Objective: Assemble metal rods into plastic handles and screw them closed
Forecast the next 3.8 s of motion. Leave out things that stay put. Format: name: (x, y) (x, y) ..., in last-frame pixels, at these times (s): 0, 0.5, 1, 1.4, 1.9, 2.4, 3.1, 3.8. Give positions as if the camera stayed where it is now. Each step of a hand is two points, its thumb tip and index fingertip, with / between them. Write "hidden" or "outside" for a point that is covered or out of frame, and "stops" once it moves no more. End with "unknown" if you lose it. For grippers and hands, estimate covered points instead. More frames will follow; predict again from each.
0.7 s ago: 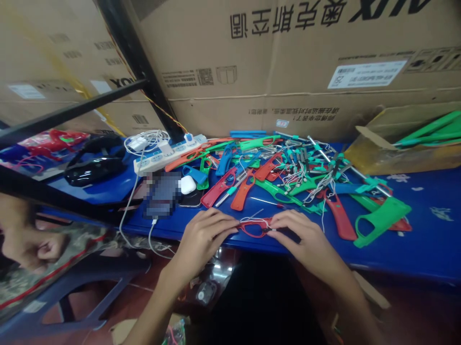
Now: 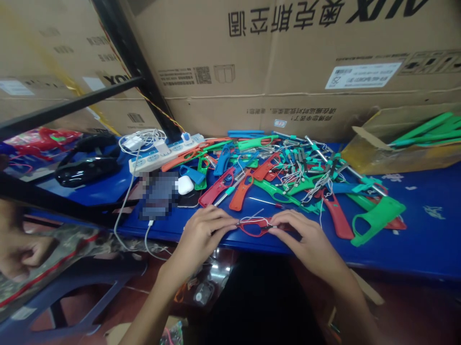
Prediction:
red plastic handle shell with wired metal rod: (256, 226) (255, 226) (256, 226) (257, 224) (259, 224) (258, 226) (263, 233) (266, 228)
left hand: (234, 227)/(242, 225) (233, 228)/(241, 223) (234, 227)/(241, 223) (233, 225)/(240, 222) (235, 227)/(242, 221) (237, 224)/(241, 221) (238, 223)/(245, 218) (241, 224)/(249, 217)
right hand: (271, 228)/(272, 231) (272, 229)/(267, 229) (272, 238)/(265, 223) (275, 239)/(267, 224) (275, 243)/(269, 223) (269, 219)/(260, 210) (257, 226)/(255, 220) (258, 230)/(253, 222)

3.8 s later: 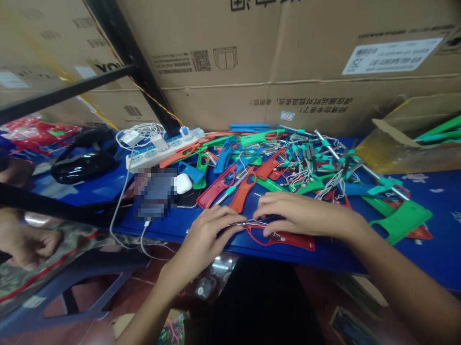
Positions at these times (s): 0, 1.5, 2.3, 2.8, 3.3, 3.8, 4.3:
right hand: (260, 236)/(254, 226) (259, 229)/(263, 226) (259, 233)/(260, 218) (256, 217)/(258, 223) (253, 220)/(249, 225) stops

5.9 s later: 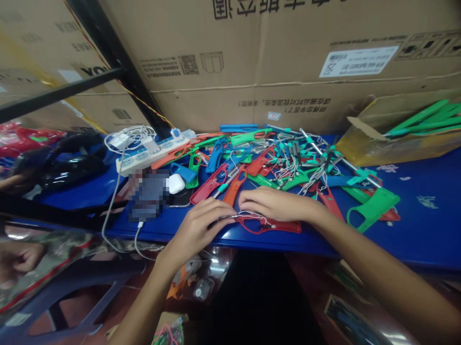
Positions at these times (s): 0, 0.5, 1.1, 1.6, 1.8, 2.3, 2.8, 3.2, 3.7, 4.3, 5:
left hand: (233, 222)/(239, 217) (234, 222)/(239, 217) (233, 222)/(239, 216) (233, 223)/(239, 217) (232, 222)/(238, 215) (232, 223)/(239, 217) (234, 221)/(239, 216) (235, 223)/(240, 216) (239, 220)/(243, 214) (243, 220)/(245, 219) (240, 226)/(250, 217)
right hand: (240, 207)/(243, 214) (245, 210)/(242, 215) (247, 213)/(238, 216) (256, 201)/(246, 196) (265, 230)/(264, 212) (266, 225)/(256, 213) (264, 221)/(256, 216) (259, 215)/(256, 217) (260, 212)/(258, 217) (260, 214)/(256, 218) (272, 233)/(265, 219)

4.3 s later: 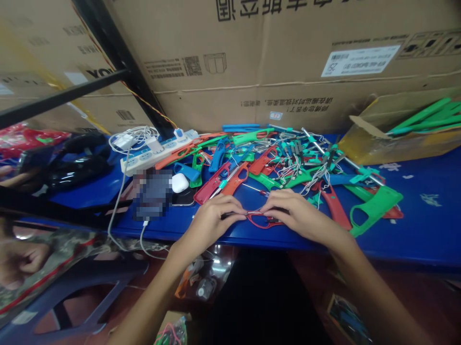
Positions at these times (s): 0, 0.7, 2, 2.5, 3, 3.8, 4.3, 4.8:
red plastic handle shell with wired metal rod: (263, 219) (262, 222) (263, 222) (263, 222) (262, 222) (264, 221) (266, 219) (294, 222)
left hand: (247, 218)/(249, 218) (244, 224)/(253, 215) (244, 225)/(257, 218) (245, 224)/(256, 214) (249, 223)/(250, 218) (252, 218)/(254, 220) (253, 218)/(255, 212) (295, 205)/(294, 201)
right hand: (263, 212)/(259, 217) (276, 230)/(269, 217) (277, 230)/(270, 222) (272, 228)/(270, 221) (277, 227)/(272, 221) (276, 226)/(272, 218) (272, 231)/(271, 217) (363, 210)/(343, 213)

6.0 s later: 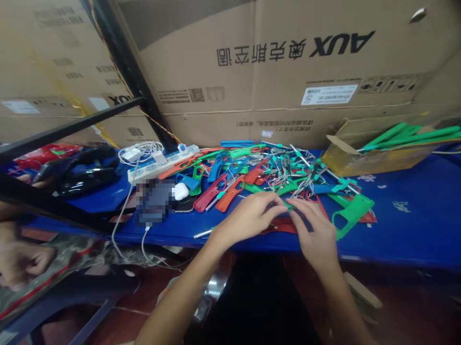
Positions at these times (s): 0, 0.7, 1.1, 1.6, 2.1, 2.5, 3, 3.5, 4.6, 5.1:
red plastic handle shell with wired metal rod: (281, 227) (271, 226) (268, 226) stops
small teal plastic trigger: (289, 206) (263, 221) (261, 225) (257, 223) (259, 224) stops
left hand: (286, 207)/(284, 211) (257, 219)/(258, 219) (256, 222)/(254, 223) (253, 220)/(251, 222) (256, 221)/(253, 222) (257, 222)/(251, 221) (260, 222)/(255, 223) stops
right hand: (291, 212)/(283, 201) (272, 229)/(272, 216) (277, 231)/(273, 228) stops

